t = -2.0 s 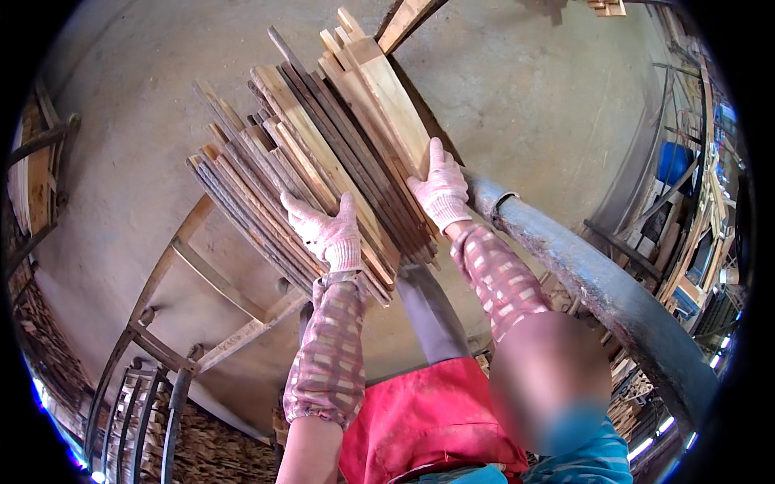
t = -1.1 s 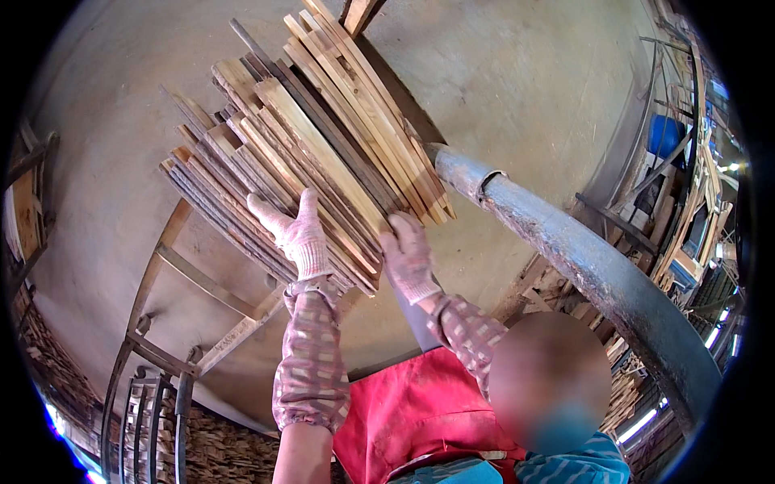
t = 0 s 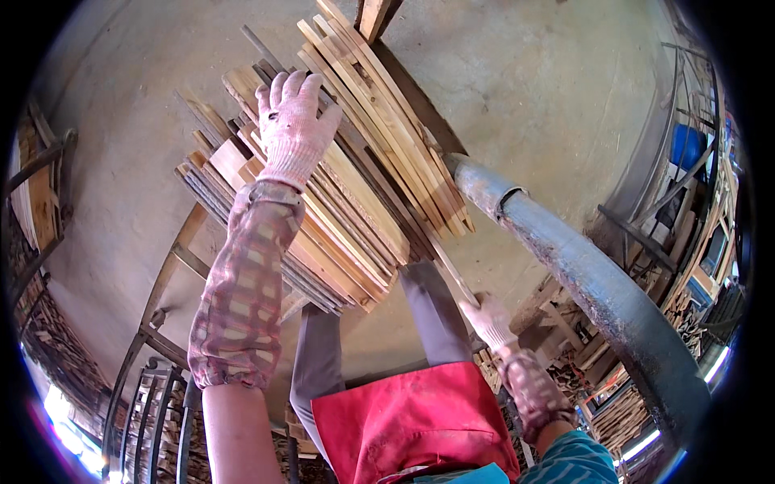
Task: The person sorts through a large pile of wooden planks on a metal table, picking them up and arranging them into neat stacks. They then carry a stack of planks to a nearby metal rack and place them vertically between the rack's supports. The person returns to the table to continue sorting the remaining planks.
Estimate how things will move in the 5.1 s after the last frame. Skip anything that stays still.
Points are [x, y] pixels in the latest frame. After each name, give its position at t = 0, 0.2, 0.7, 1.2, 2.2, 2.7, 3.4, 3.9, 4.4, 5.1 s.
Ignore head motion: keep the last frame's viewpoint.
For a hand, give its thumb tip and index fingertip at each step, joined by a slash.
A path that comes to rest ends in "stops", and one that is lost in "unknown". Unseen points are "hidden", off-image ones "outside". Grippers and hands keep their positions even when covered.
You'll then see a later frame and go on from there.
bundle of bark-edged wooden planks: [327, 200] [334, 207] [322, 199] [322, 199] [322, 199] [322, 199] [310, 199] [321, 200] [299, 198] [332, 190]
thin bark-edged wooden slat: [424, 230] [448, 262] [281, 231] [227, 248] stops
left hand: [333, 116]/[317, 82] [343, 158]/[329, 122] [381, 291]/[306, 246] [257, 246]/[250, 240] [261, 240]/[252, 239] [270, 251]/[247, 251] [349, 228]/[287, 227] [339, 226]/[312, 217] [267, 239]/[301, 219] [299, 199]/[310, 208]
right hand: [462, 304]/[473, 306] [500, 349]/[508, 341] [418, 353]/[419, 330] [588, 232]/[580, 215] [519, 250]/[508, 240] [381, 273]/[399, 236] [377, 215]/[397, 164] [393, 193]/[409, 167] [325, 276]/[335, 258] [334, 242]/[369, 173]

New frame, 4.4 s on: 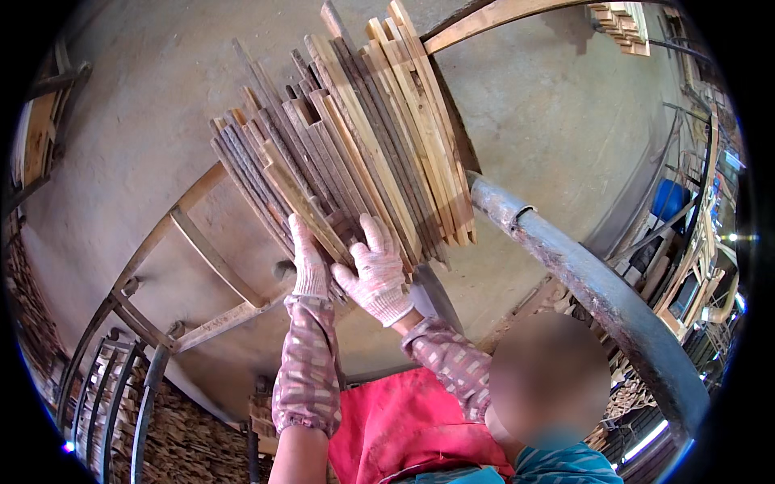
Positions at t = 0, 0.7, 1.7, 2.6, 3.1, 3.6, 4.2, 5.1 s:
bundle of bark-edged wooden planks: [333, 181] [362, 181] [427, 126] [434, 155] [434, 155] [434, 155] hidden hidden
left hand: [288, 216]/[320, 204] [323, 184]/[328, 196] [433, 181]/[395, 153] [277, 231]/[275, 227] [289, 239]/[280, 232] [353, 374]/[343, 349] [479, 355]/[476, 345] [660, 136]/[656, 140]
right hand: [346, 261]/[360, 245] [354, 231]/[403, 172] [449, 154]/[480, 140] [443, 336]/[450, 320] [437, 329]/[446, 315] [478, 387]/[477, 382] [582, 338]/[570, 327] [650, 246]/[644, 241]

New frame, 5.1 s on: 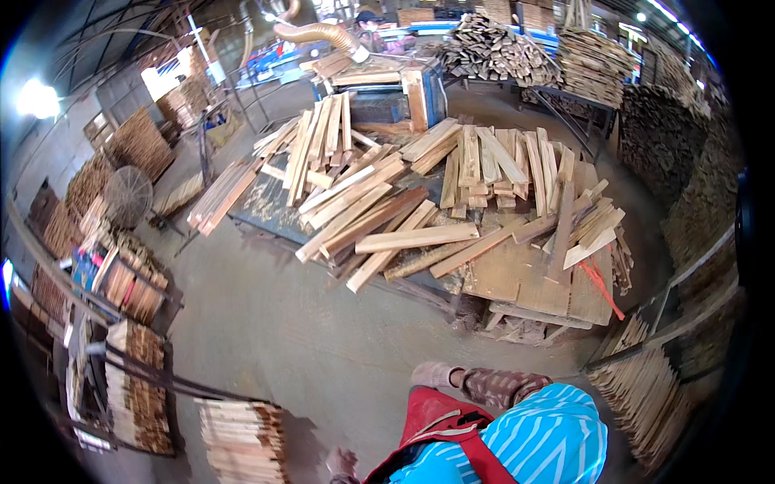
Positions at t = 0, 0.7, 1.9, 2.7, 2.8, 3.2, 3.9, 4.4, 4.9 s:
tan wooden plank: hidden [292, 141] [299, 138] [265, 159] [264, 172] [288, 190] [283, 200] [278, 188] [278, 188]
long golden-brown wooden plank: hidden hidden [333, 183] [315, 173] [315, 173] [318, 171] [315, 169] [312, 171] [383, 201]
left hand: [338, 445]/[345, 447] [285, 376]/[289, 384] [304, 190]/[297, 185] [262, 201]/[266, 199] [262, 209]/[265, 208] [274, 219]/[277, 225] [272, 216]/[271, 217] [307, 166]/[316, 167] [316, 169]/[314, 165]
right hand: [417, 384]/[416, 381] [287, 259]/[291, 260] [301, 210]/[318, 196] [289, 180]/[292, 183] [291, 179]/[293, 182] [293, 176]/[290, 181] [302, 170]/[294, 169] [301, 172]/[304, 179] [337, 215]/[353, 215]

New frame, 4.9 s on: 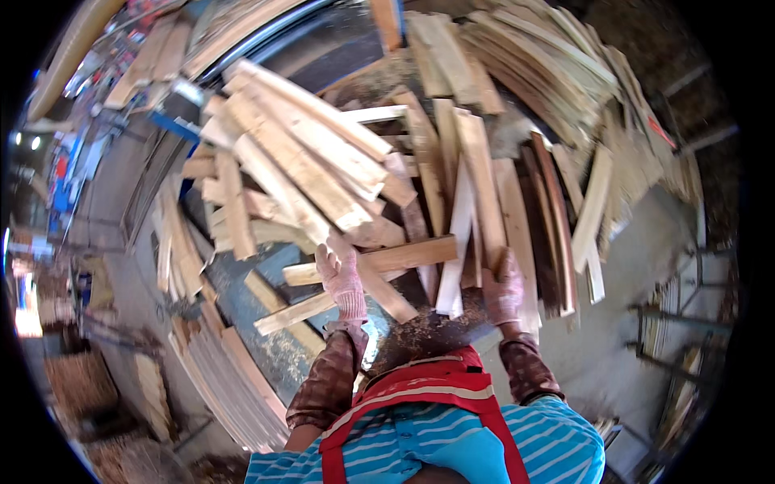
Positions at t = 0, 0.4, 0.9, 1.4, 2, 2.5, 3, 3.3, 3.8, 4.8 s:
long golden-brown wooden plank: [483, 194] [460, 178] [460, 178] [460, 178] [460, 178] [460, 178] hidden hidden hidden hidden
long pinkish wooden plank: [369, 278] [369, 278] [321, 266] [306, 272] [298, 284] [288, 276] [295, 296] [303, 286] [306, 282] [297, 328]
pale yellow wooden plank: [282, 188] [289, 190] [277, 221] [278, 238] [284, 267] [283, 261] [295, 268] [302, 262] [304, 257] [313, 235]
pale knotted wooden plank: hidden hidden [300, 146] [298, 163] [351, 174] [302, 266] [306, 259] [318, 249] [313, 254] [333, 247]
rough yellowish wooden plank: [297, 161] [297, 161] [297, 161] [294, 180] [340, 202] [344, 216] stops
left hand: [352, 252]/[325, 246] [349, 242]/[329, 240] [315, 245]/[322, 236] [290, 269]/[309, 263] [298, 286]/[301, 277] [293, 288]/[303, 273] [297, 293]/[300, 279] [320, 293]/[316, 276] [295, 294]/[313, 282] [261, 309]/[274, 298]
right hand: [486, 274]/[504, 251] [358, 234]/[363, 195] [350, 288]/[346, 259] [359, 224]/[363, 179] [404, 243]/[393, 234] [341, 341]/[338, 297] [353, 330]/[344, 316] [365, 323]/[361, 302] [350, 336]/[367, 284] [385, 306]/[398, 270]

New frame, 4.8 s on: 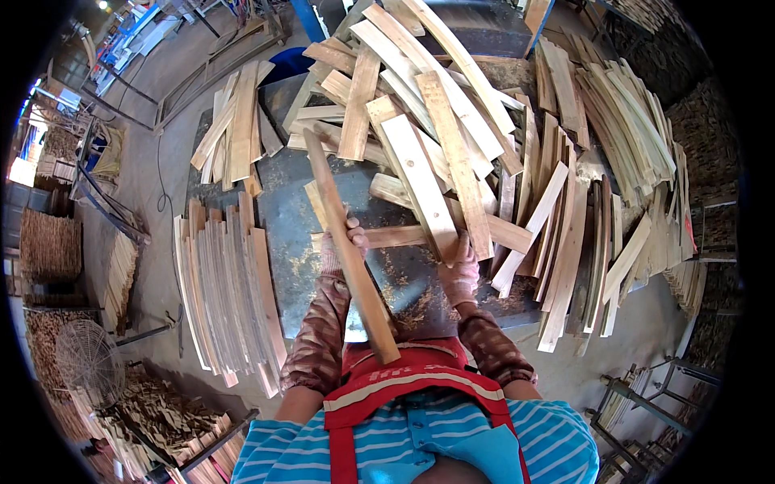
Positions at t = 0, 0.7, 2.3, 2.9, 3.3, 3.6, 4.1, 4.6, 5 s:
long pinkish wooden plank: [350, 252] [257, 259] [268, 272] [270, 273] [270, 273] hidden hidden hidden hidden
pale yellow wooden plank: [402, 169] [299, 232] [274, 253] [272, 263] stops
pale knotted wooden plank: [423, 188] [427, 180] [427, 180] [427, 180] [427, 180] [424, 177] [416, 169] [407, 176] [412, 157]
greyish-tan wooden plank: hidden [324, 75] [324, 75] [324, 75] [324, 75] [324, 75] [324, 75] [320, 34] [271, 109]
left hand: [325, 215]/[347, 209] [226, 250]/[251, 228] [283, 307]/[265, 290] [272, 231]/[246, 216] [269, 194]/[255, 191] [251, 191]/[242, 186] [279, 135]/[274, 129] [279, 86]/[270, 76] [266, 153]/[278, 157]
right hand: [440, 265]/[467, 236] [321, 304]/[329, 277] [392, 295]/[395, 285] [380, 289]/[385, 281] [411, 279]/[416, 270] [439, 263]/[446, 253] [432, 245]/[460, 219] [410, 249]/[440, 230] [410, 228]/[443, 211]

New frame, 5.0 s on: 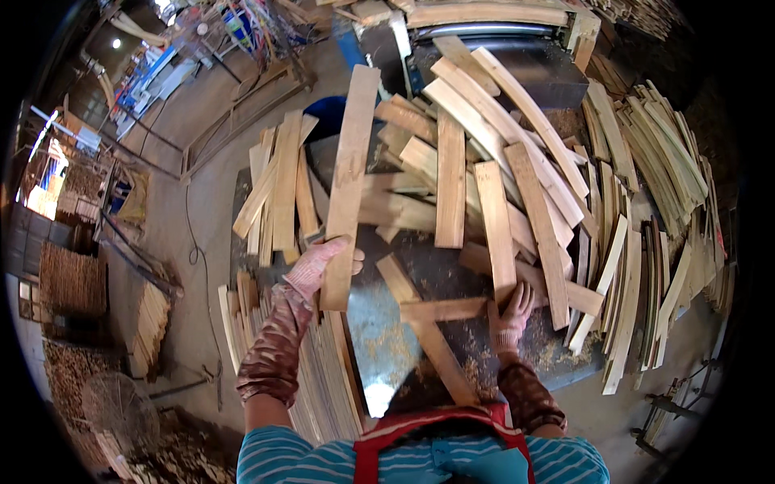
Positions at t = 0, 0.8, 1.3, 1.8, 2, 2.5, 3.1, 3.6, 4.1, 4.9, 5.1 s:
pale knotted wooden plank: [496, 232] [514, 282] [401, 343] [385, 334] [374, 330] [351, 326] [359, 362] [384, 361] stops
greyish-tan wooden plank: [349, 188] [413, 326] [424, 325] stops
long cream wooden plank: [454, 310] [454, 310] [454, 310] [470, 295] [468, 319] [489, 325] [640, 311] [665, 278] stops
wide brown wooden plank: [451, 179] [451, 179] [451, 179] [451, 179] [451, 179] [451, 179] [451, 179] [481, 177] [521, 203] [552, 206] [541, 202]
left hand: [344, 239]/[354, 240] [428, 354]/[429, 351] [419, 351]/[429, 342] [400, 346]/[406, 343] [390, 351]/[388, 345] [366, 372]/[351, 364] [381, 319]/[361, 301] [469, 219]/[460, 222] [481, 267]/[493, 259] [497, 248]/[496, 240] [486, 248]/[495, 244]
right hand: [492, 303]/[524, 284] [511, 383]/[527, 352] [459, 394]/[458, 363] [479, 313]/[467, 290] [476, 302]/[452, 300] [474, 347]/[465, 343] [613, 343]/[612, 342] [636, 280]/[640, 267] [557, 204]/[557, 203] [645, 265]/[650, 254] [580, 199]/[581, 181]

